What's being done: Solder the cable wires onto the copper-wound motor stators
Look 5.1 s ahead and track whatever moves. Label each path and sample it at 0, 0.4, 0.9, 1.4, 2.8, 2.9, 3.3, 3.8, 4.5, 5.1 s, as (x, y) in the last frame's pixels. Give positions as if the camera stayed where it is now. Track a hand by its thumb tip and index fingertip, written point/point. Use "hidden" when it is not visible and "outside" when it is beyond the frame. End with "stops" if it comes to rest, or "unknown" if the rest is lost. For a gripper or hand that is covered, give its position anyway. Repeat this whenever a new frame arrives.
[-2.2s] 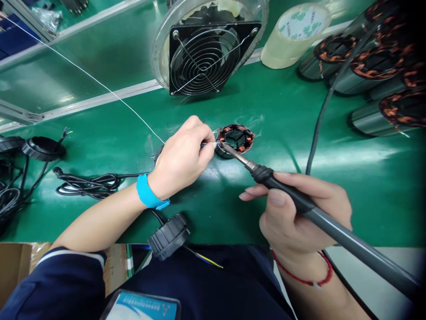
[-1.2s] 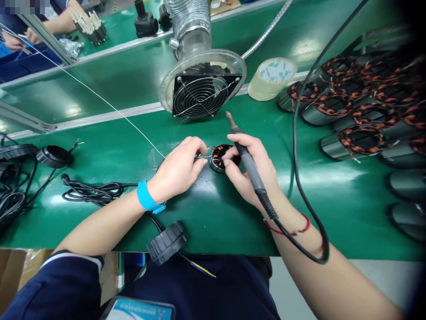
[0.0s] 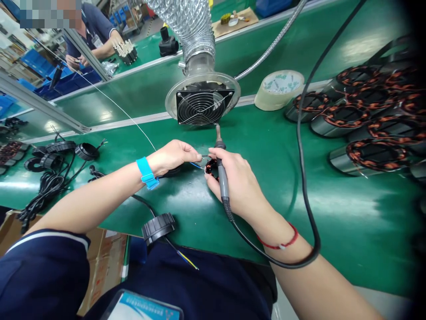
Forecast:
soldering iron: (222, 175) (224, 175) (234, 165) (239, 175) (370, 167) (349, 170) (220, 193) (217, 183) (235, 182) (228, 180)
copper-wound motor stator: (212, 169) (212, 167) (213, 171) (212, 172) (155, 126) stops
copper-wound motor stator: hidden hidden hidden hidden (344, 156) (322, 164) (197, 179) (199, 183) (210, 180) (211, 175)
black end cap with cable: (172, 172) (171, 170) (172, 170) (171, 170) (132, 139) stops
thin silver solder wire: (113, 101) (115, 95) (111, 100) (116, 88) (121, 95) stops
left hand: (203, 159)/(198, 162) (208, 156)/(199, 161) (204, 158)/(196, 161) (203, 167)/(195, 165) (172, 163)/(172, 172) (180, 171)/(181, 184) (196, 182)/(192, 189) (198, 165)/(197, 178) (205, 174)/(196, 182) (194, 176)/(195, 183)
right hand: (209, 175)/(207, 153) (210, 173)/(209, 151) (214, 159)/(216, 141) (222, 162)/(220, 146) (340, 169)/(346, 157) (309, 169)/(320, 159) (212, 188)/(200, 171) (201, 191)/(200, 169) (212, 188)/(219, 162) (205, 183)/(216, 160)

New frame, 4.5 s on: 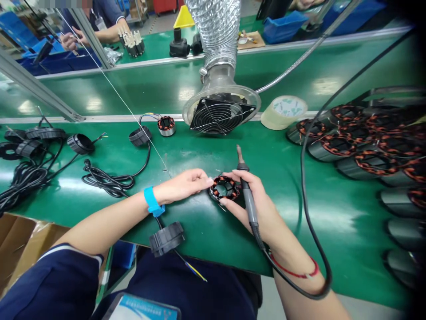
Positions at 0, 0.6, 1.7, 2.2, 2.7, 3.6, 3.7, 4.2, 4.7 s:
soldering iron: (248, 194) (241, 192) (269, 223) (234, 226) (221, 220) (238, 215) (239, 214) (270, 211) (283, 232)
black end cap with cable: (167, 239) (167, 239) (170, 207) (166, 207) (170, 215) (170, 211) (169, 209) (180, 191) (183, 190)
thin silver solder wire: (118, 94) (118, 94) (118, 94) (118, 94) (118, 94) (137, 94) (126, 107) (133, 100) (138, 104)
left hand: (220, 184)/(207, 190) (206, 184)/(205, 191) (188, 196)/(182, 199) (188, 195)/(180, 197) (196, 204)/(187, 206) (202, 195)/(206, 187) (204, 197)/(204, 194) (213, 177)/(211, 182) (213, 174)/(211, 180)
right hand: (222, 198)/(232, 172) (216, 192)/(230, 170) (239, 203)/(243, 184) (218, 209)/(222, 192) (205, 206)/(210, 189) (210, 198)/(228, 180) (211, 200)/(226, 182) (245, 188)/(256, 168) (253, 212)/(261, 207)

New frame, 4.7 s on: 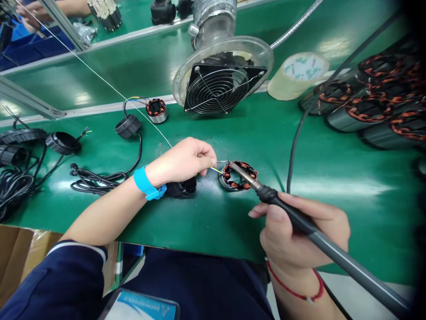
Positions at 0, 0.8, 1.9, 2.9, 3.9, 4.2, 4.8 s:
soldering iron: (306, 227) (304, 229) (260, 189) (266, 189) (255, 205) (297, 239) (290, 247)
thin silver solder wire: (110, 86) (118, 91) (114, 87) (110, 82) (108, 92) (112, 94) (121, 99)
left hand: (214, 163)/(212, 170) (215, 161)/(214, 170) (215, 161)/(214, 169) (214, 170)/(214, 175) (210, 169)/(210, 175) stops
right hand: (266, 204)/(276, 198) (260, 204)/(271, 195) (235, 170)/(237, 146) (226, 171)/(243, 145) (229, 182)/(233, 161) (256, 210)/(276, 191) (249, 218)/(260, 207)

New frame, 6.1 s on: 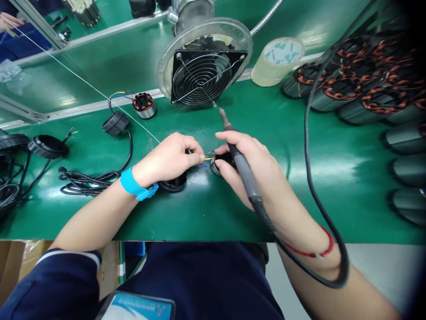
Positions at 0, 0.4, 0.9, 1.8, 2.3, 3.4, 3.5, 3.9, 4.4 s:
soldering iron: (244, 169) (237, 157) (291, 199) (285, 207) (268, 181) (257, 171) (257, 169) (227, 176) (262, 184)
copper-wound motor stator: (222, 162) (220, 157) (227, 156) (227, 156) (224, 157) (224, 157) (223, 157) (209, 161) (223, 158)
thin silver solder wire: (101, 94) (92, 91) (94, 86) (105, 91) (101, 89) (88, 77) (88, 81) (86, 88) (83, 90)
left hand: (202, 157)/(201, 166) (202, 152)/(200, 159) (201, 149)/(202, 157) (201, 147)/(204, 155) (201, 147)/(204, 154) (211, 157)/(213, 161) (207, 156)/(212, 161) (202, 155)/(209, 164) (202, 157)/(206, 166)
right hand: (221, 160)/(217, 138) (218, 151)/(221, 126) (251, 182)/(260, 161) (251, 190)/(257, 173) (236, 161)/(237, 136) (216, 156)/(228, 132) (217, 157)/(228, 133) (187, 171)/(207, 128) (230, 169)/(236, 145)

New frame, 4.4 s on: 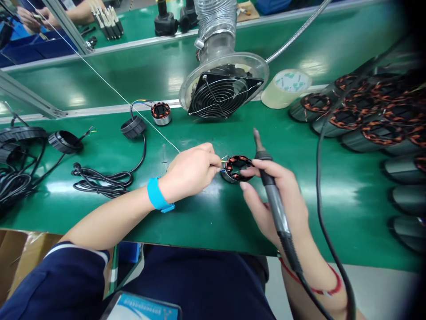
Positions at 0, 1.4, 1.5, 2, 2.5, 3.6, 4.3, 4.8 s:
soldering iron: (274, 197) (295, 230) (297, 231) (295, 230) (306, 203) (248, 169) (248, 180) (247, 179)
copper-wound motor stator: (237, 169) (239, 162) (239, 162) (239, 162) (239, 162) (231, 163) (230, 173) (231, 177)
thin silver solder wire: (121, 96) (152, 114) (152, 115) (153, 115) (148, 110) (74, 87) stops
left hand: (216, 166)/(218, 175) (220, 162)/(222, 171) (220, 162)/(221, 171) (221, 160)/(222, 167) (219, 160)/(223, 166) (207, 162)/(204, 168) (210, 163)/(204, 169) (191, 170)/(185, 175)
right hand: (243, 180)/(251, 159) (254, 208)/(268, 198) (255, 208)/(269, 197) (255, 208)/(270, 195) (263, 173)/(263, 152) (236, 175)/(228, 148) (233, 178)/(228, 155) (233, 174)/(229, 153)

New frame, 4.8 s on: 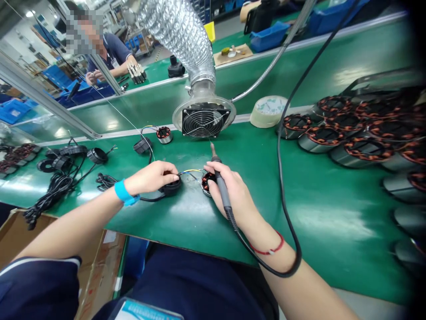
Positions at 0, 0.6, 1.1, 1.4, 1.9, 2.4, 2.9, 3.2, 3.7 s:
soldering iron: (222, 187) (206, 178) (221, 180) (228, 181) (227, 180) (245, 190) (254, 225) (253, 225) (294, 219)
black end cap with cable: (170, 186) (161, 184) (164, 183) (173, 179) (177, 177) (165, 168) (165, 172) stops
left hand: (179, 177)/(175, 182) (177, 176)/(176, 179) (182, 178)/(182, 179) (202, 166)/(197, 177) (208, 167)/(207, 173) (193, 170)/(194, 172) (193, 171)/(194, 175) (194, 171)/(193, 174) (188, 168)/(188, 164)
right hand: (212, 182)/(206, 165) (194, 173)/(185, 162) (209, 176)/(201, 161) (214, 172)/(212, 159) (214, 172)/(213, 157) (224, 172)/(226, 156) (224, 203)/(232, 196) (223, 204)/(231, 195) (262, 194)/(270, 181)

